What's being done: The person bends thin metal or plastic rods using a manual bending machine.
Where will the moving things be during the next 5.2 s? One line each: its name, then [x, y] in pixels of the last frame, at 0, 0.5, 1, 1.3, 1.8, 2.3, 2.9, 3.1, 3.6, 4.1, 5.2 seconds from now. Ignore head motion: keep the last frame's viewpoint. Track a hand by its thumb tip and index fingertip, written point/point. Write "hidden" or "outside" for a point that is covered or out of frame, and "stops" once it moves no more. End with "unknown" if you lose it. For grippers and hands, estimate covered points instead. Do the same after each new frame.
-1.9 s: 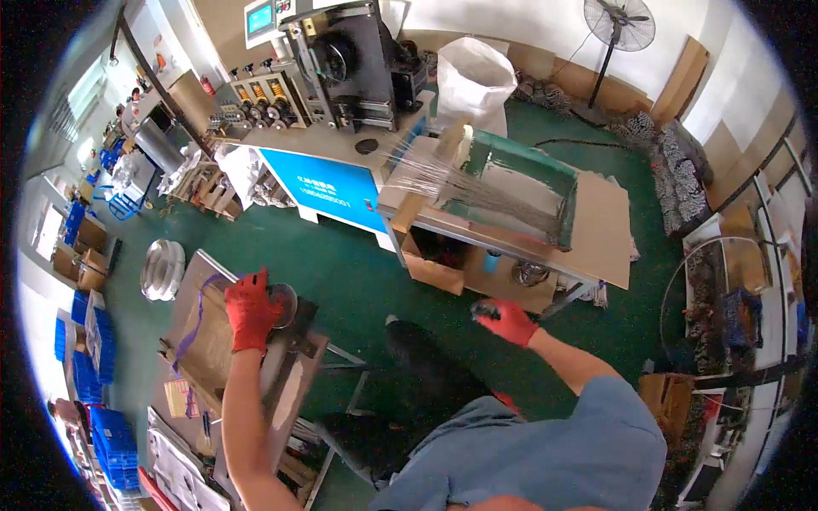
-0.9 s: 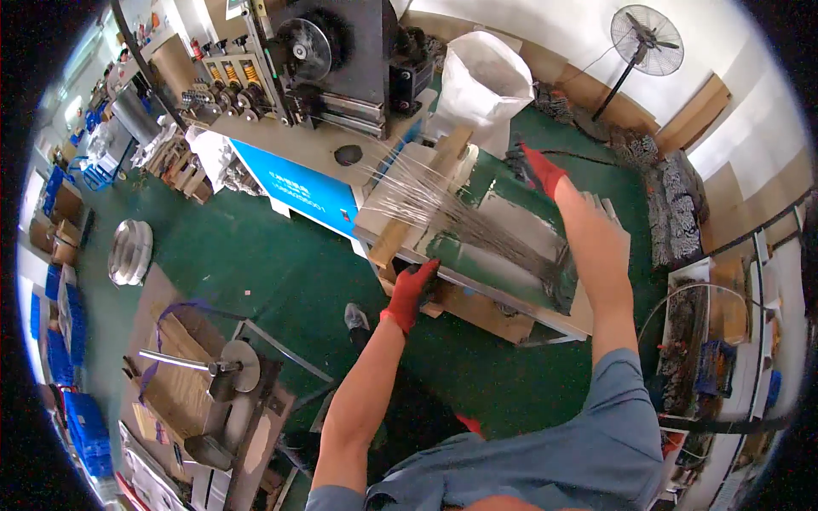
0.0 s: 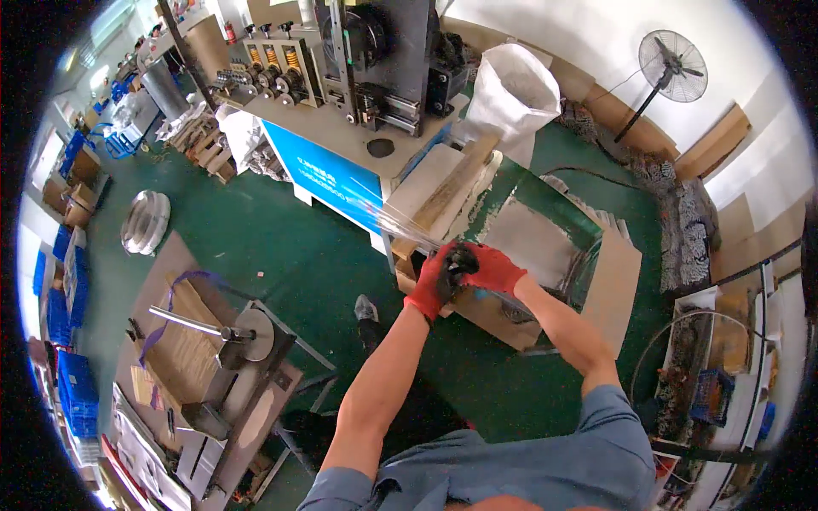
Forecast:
bundle of thin metal rods: [447, 253] [477, 248] [587, 167] [600, 187] [607, 207] [612, 207] [610, 186] [611, 198] [616, 197] [606, 207] [608, 204]
left hand: [451, 244]/[460, 247] [440, 276]/[441, 260] [375, 370]/[370, 354] [364, 366]/[361, 352] [369, 365]/[366, 352] [362, 363]/[360, 353] [356, 363]/[352, 348] [360, 365]/[353, 351] [353, 367]/[347, 353] stops
right hand: [461, 275]/[460, 251] [463, 249]/[470, 239] [561, 160]/[564, 155] [565, 174]/[579, 166] [569, 186]/[586, 179] [578, 186]/[595, 178] [587, 164]/[590, 163] [583, 181]/[597, 171] [595, 178]/[593, 178] [579, 185]/[588, 180] [590, 184]/[588, 188]

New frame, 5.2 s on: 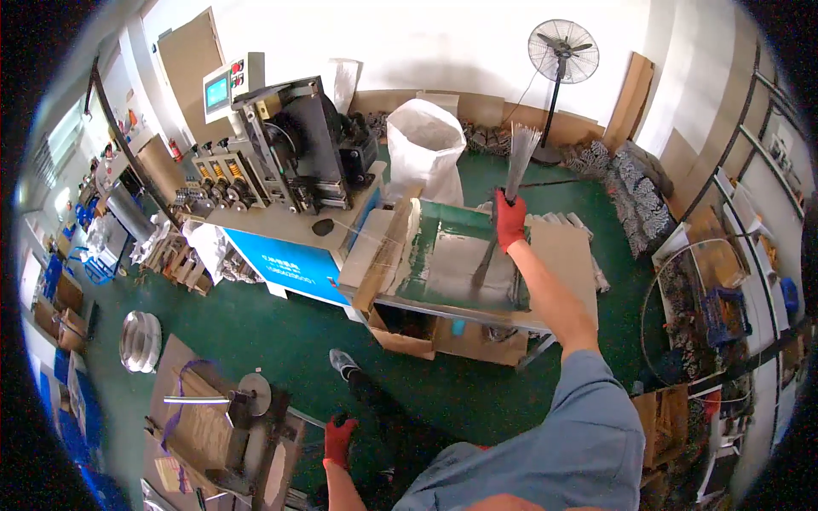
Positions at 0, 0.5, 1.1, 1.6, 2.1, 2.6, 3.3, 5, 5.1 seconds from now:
bundle of thin metal rods: [507, 201] [507, 200] [507, 148] [301, 349] [244, 407] [242, 410] [258, 397] [230, 385] [230, 385]
left hand: [354, 422]/[347, 414] [350, 426]/[344, 421] [349, 388]/[324, 364] [320, 385]/[295, 375] [268, 441]/[277, 432] [263, 454]/[269, 449] [270, 436]/[273, 431] outside outside
right hand: [494, 193]/[496, 197] [496, 190]/[496, 195] [507, 112]/[493, 128] [269, 288]/[264, 311] [255, 415]/[247, 412] [261, 421]/[256, 417] [278, 409]/[273, 408] [225, 394]/[224, 387] [224, 394]/[222, 385]

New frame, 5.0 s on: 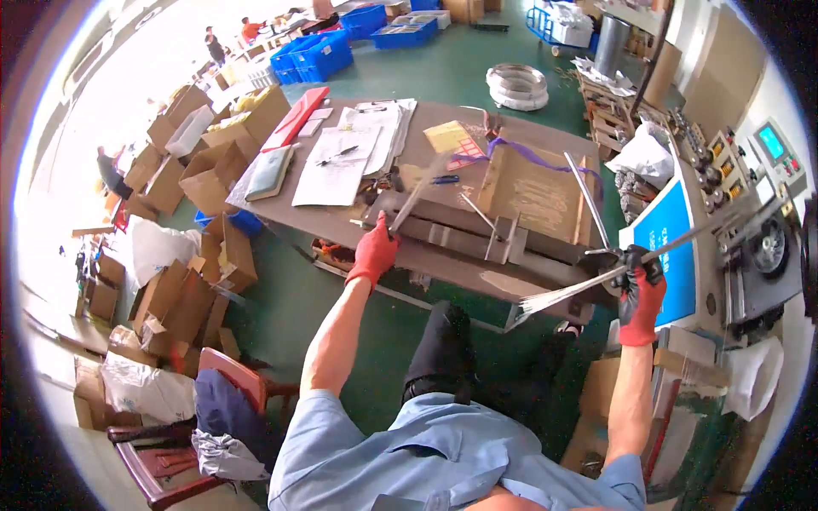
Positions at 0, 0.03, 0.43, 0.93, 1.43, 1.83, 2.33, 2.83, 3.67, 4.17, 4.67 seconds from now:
bundle of thin metal rods: [639, 261] [638, 259] [636, 252] [642, 247] [648, 230] [635, 176] [608, 157] [626, 133] [648, 135] [653, 152] [638, 131]
bundle of thin metal rods: [406, 211] [405, 212] [408, 215] [407, 212] [393, 230] stops
left hand: [395, 239]/[375, 213] [396, 239]/[375, 213] [401, 243]/[373, 214] [421, 215]/[408, 183] [585, 286]/[600, 258] [581, 244]/[590, 233] [560, 245]/[569, 232] [560, 244]/[568, 233] [570, 248]/[579, 231] [581, 243]/[586, 225] [568, 224]/[578, 205]
right hand: [632, 255]/[629, 248] [632, 254]/[630, 247] [628, 252]/[626, 240] [634, 250]/[634, 236] [625, 246]/[632, 230] [663, 163]/[660, 147] [613, 159]/[619, 150] [658, 102]/[659, 87] [687, 68]/[708, 21] [723, 83]/[735, 62] unknown

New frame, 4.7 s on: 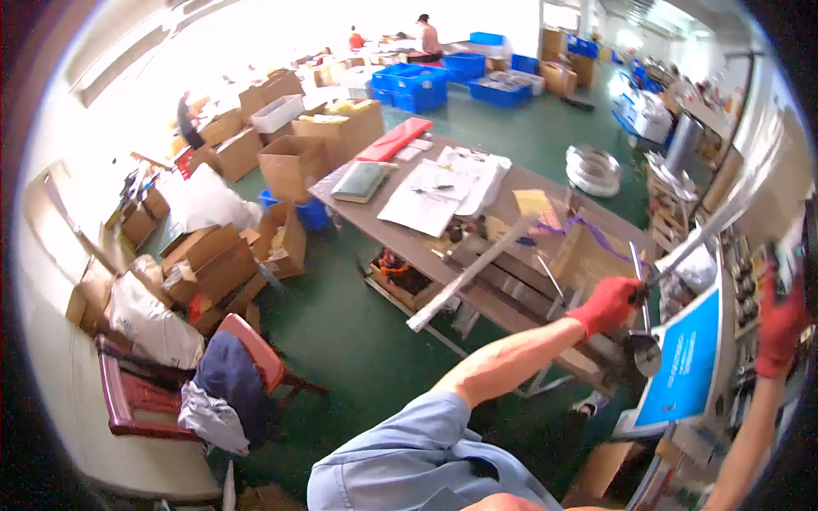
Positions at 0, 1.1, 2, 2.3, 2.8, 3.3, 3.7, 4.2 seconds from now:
bundle of thin metal rods: [703, 236] [648, 343] [641, 350] stops
left hand: [630, 303]/[642, 289] [594, 327]/[592, 320] [605, 337]/[616, 329] [601, 339]/[613, 330] [611, 343]/[616, 333] stops
right hand: [780, 243]/[799, 212] [670, 356]/[671, 350] [668, 373]/[670, 361] [664, 371]/[665, 361] stops

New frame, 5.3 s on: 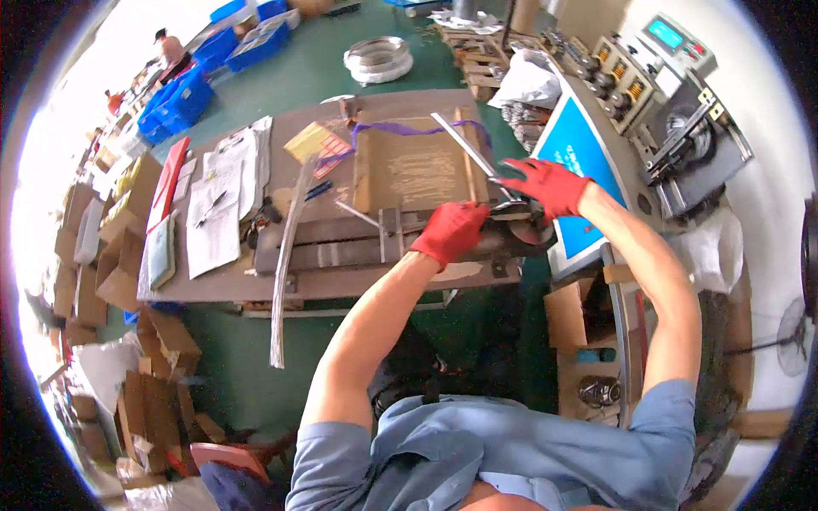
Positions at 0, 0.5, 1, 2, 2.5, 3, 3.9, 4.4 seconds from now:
bundle of thin metal rods: [518, 210] [546, 221] [535, 228] [528, 223] [523, 223] [397, 129] [454, 126] [461, 149]
bending machine's metal lever handle: [467, 147] [596, 202] [576, 292] [451, 254] [511, 339] [590, 276] [623, 216] [631, 225]
left hand: [484, 229]/[484, 217] [479, 227]/[478, 214] [473, 226]/[470, 215] [469, 231]/[473, 224] [499, 237]/[497, 227] [392, 122]/[400, 105] [417, 134]/[427, 141] [422, 155]/[434, 155]
right hand: [547, 221]/[501, 179] [593, 234]/[586, 196] [572, 275]/[565, 279] [469, 244]/[463, 245] [542, 293]/[530, 286] [581, 268]/[582, 250] [580, 281]/[585, 259] [577, 279]/[582, 260]

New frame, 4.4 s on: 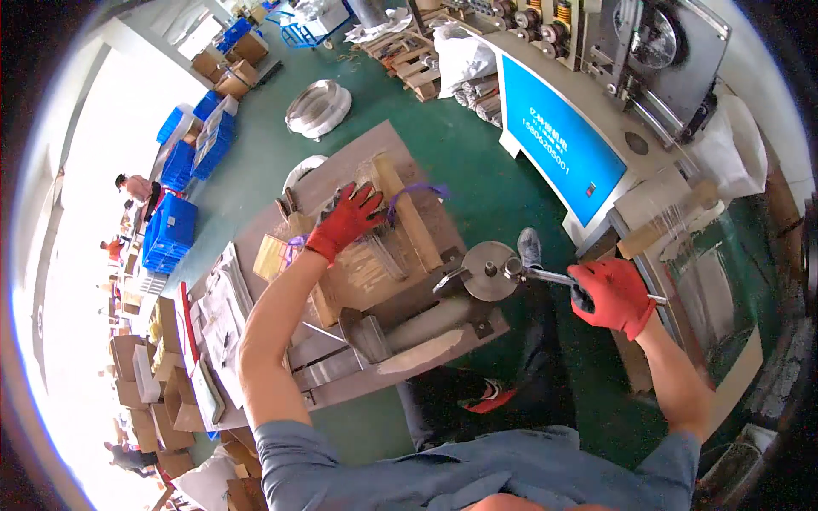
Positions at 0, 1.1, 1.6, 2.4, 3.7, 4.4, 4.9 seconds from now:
bundle of thin metal rods: [371, 236] [349, 270] stops
bundle of thin metal rods: [291, 378] [291, 378] [292, 382] [312, 308] [330, 189] [312, 178] [318, 204]
bending machine's metal lever handle: [591, 286] [354, 340] stops
left hand: [370, 220]/[382, 213] [264, 370]/[256, 376] [307, 393]/[308, 394] [373, 329]/[376, 303] [429, 283]/[424, 263] [430, 286]/[425, 267] [428, 289]/[422, 271]
right hand: [577, 298]/[577, 272] [571, 263]/[566, 238] [543, 321]/[533, 300] [142, 350]/[183, 310] unknown

